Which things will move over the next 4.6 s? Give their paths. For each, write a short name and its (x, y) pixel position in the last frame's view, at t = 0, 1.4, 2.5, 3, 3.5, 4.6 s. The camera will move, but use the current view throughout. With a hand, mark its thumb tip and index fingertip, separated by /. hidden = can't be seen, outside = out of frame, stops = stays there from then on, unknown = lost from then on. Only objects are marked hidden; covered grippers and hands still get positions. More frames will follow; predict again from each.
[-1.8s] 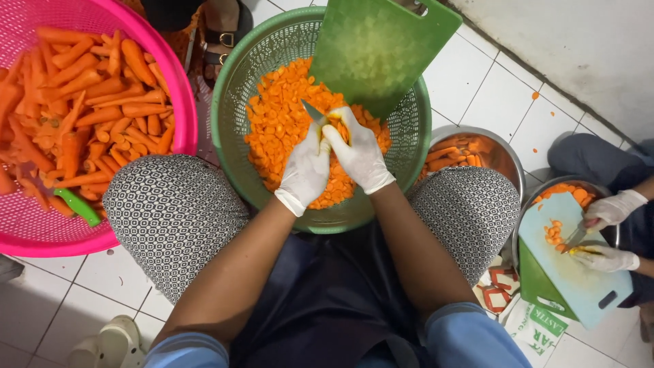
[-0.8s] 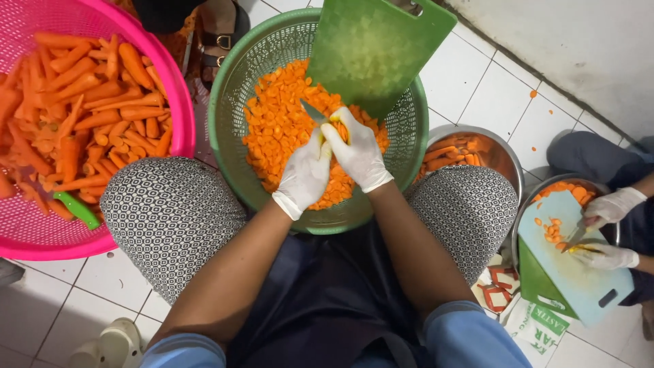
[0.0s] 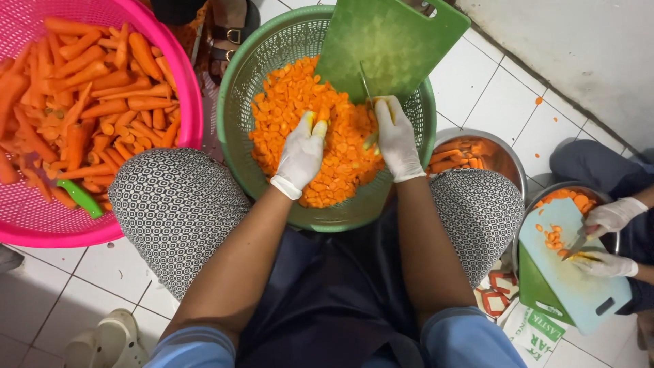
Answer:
small knife with pink handle: (370, 100) (331, 114) (324, 122) (330, 113) (321, 124) (334, 114)
left hand: (321, 122)/(314, 114) (336, 136)/(335, 121) (323, 131)/(328, 129) (335, 136)/(336, 125) (324, 135)/(331, 131) (337, 137)/(341, 147)
right hand: (377, 106)/(369, 104) (331, 125)/(341, 111) (331, 133)/(333, 102) (335, 124)/(339, 114) (325, 133)/(330, 109) (338, 122)/(343, 121)

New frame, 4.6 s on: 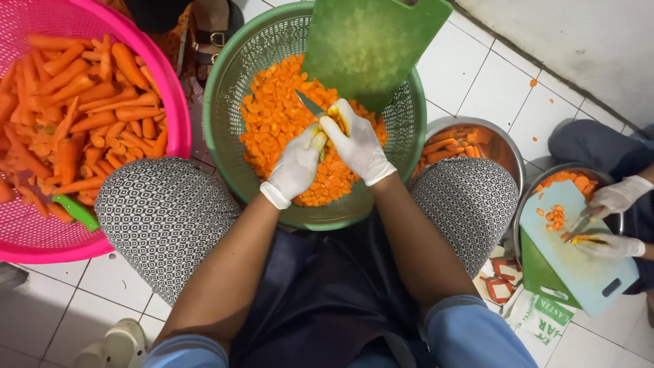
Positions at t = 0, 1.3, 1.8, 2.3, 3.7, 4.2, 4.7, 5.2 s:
small knife with pink handle: (319, 112) (307, 125) (317, 113) (311, 120) (310, 120) (318, 110) (310, 120) (315, 109)
short carrot piece: hidden hidden hidden (295, 123) (296, 125) (310, 124) (294, 122) (309, 120)
left hand: (323, 135)/(328, 144) (308, 131)/(317, 136) (326, 133)/(327, 131) (307, 124)/(305, 118) (307, 129)/(308, 122) (325, 136)/(322, 127) (313, 126)/(307, 115) (324, 131)/(320, 124)
right hand: (323, 120)/(329, 118) (309, 133)/(310, 103) (321, 125)/(327, 116) (316, 128)/(308, 99) (317, 128)/(312, 93) (325, 121)/(322, 114) (320, 126)/(311, 94) (324, 122)/(322, 107)

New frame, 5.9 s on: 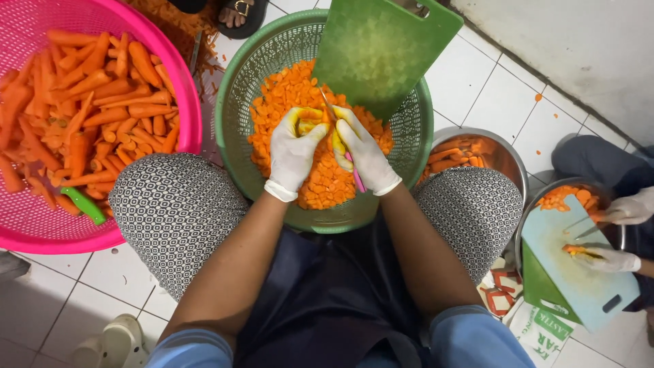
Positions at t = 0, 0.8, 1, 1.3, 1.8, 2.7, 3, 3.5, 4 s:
left hand: (328, 126)/(322, 114) (328, 130)/(323, 122) (333, 134)/(329, 126) (333, 138)/(329, 129) (324, 128)/(317, 120) (332, 140)/(328, 134) (325, 127)/(319, 122) (324, 128)/(316, 122) (327, 135)/(321, 130)
right hand: (342, 123)/(327, 110) (340, 127)/(325, 115) (341, 124)/(327, 119) (344, 120)/(332, 122) (339, 125)/(322, 116) (341, 123)/(331, 129) (342, 122)/(325, 123) stops

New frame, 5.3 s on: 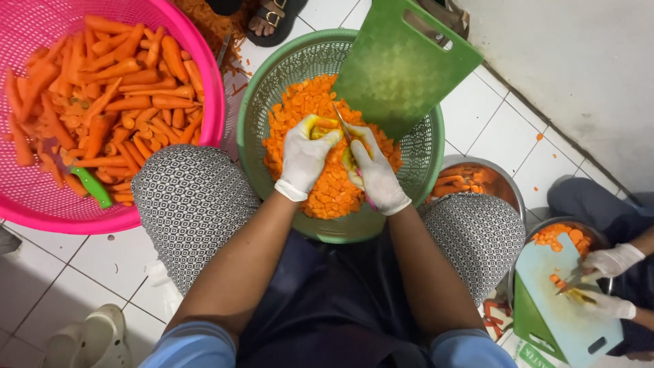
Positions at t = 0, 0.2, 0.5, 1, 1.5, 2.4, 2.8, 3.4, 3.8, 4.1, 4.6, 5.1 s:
small knife with pink handle: (347, 139) (350, 138) (351, 140) (350, 144) (351, 147) (338, 151) (351, 160) (344, 152) (361, 143) (361, 136) (367, 135) (347, 117)
thick peeled carrot: hidden hidden hidden hidden hidden hidden hidden (118, 79) (310, 105) (323, 119) (319, 114) (333, 120)
left hand: (340, 134)/(336, 123) (351, 138)/(347, 127) (356, 140)/(350, 126) (354, 136)/(351, 131) (345, 135)/(345, 130) (133, 119)/(127, 113) (147, 115)/(141, 94) (136, 89)/(118, 53) (304, 112)/(312, 96) (332, 122)/(317, 109) (321, 118)/(315, 107) (342, 125)/(343, 114)
right hand: (355, 143)/(340, 126) (357, 142)/(345, 133) (358, 141)/(349, 135) (355, 143)/(348, 138) (361, 141)/(356, 142) (339, 155)/(345, 155) (357, 162)/(361, 166) (345, 154)/(346, 146) (372, 146)/(364, 133) (372, 154)/(364, 123) (356, 150)/(370, 125) (361, 132)/(357, 94)

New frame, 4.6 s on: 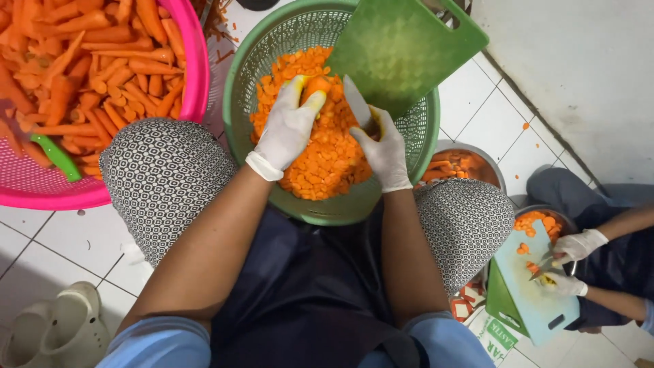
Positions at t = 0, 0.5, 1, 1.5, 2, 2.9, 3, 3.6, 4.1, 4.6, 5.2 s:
small knife with pink handle: (364, 116) (350, 96) (346, 104) (354, 108) (362, 87) (399, 111) (392, 122) (356, 115) (363, 109) (354, 118) (353, 120)
thick peeled carrot: (316, 90) (332, 98) (338, 107) (351, 121) (348, 114) (343, 99) (348, 100) (341, 111) (351, 135) (337, 117) (335, 118)
left hand: (318, 95)/(311, 82) (343, 104)/(344, 92) (350, 117)/(338, 110) (357, 132)/(348, 123) (349, 132)/(336, 122) (355, 104)/(346, 90) (359, 104)/(349, 88) (356, 117)/(347, 109) (361, 146)/(353, 131) (352, 120)/(343, 113) (350, 118)/(345, 108)
right hand: (351, 131)/(367, 105) (364, 114)/(362, 71) (363, 123)/(354, 83) (366, 124)/(352, 109) (370, 93)/(370, 95) (402, 107)/(382, 80) (399, 116)/(385, 83) (360, 125)/(361, 85) (369, 121)/(361, 112) (357, 129)/(355, 92) (358, 130)/(355, 95)

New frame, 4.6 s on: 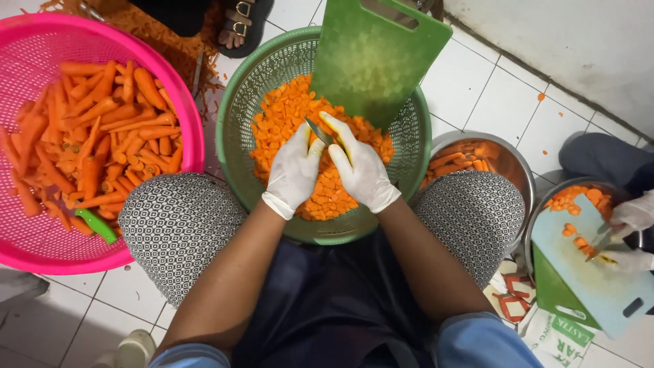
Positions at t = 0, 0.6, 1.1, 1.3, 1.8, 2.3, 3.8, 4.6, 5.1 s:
left hand: (327, 140)/(321, 134) (325, 138)/(323, 129) (336, 151)/(333, 141) (340, 149)/(329, 136) (325, 141)/(326, 142) (323, 142)/(323, 137) (318, 147)/(313, 140) (317, 144)/(311, 141) (325, 148)/(319, 139)
right hand: (332, 147)/(322, 114) (332, 148)/(322, 117) (333, 148)/(328, 134) (337, 142)/(330, 131) (331, 150)/(321, 121) (331, 149)/(321, 119) (327, 152)/(319, 123) stops

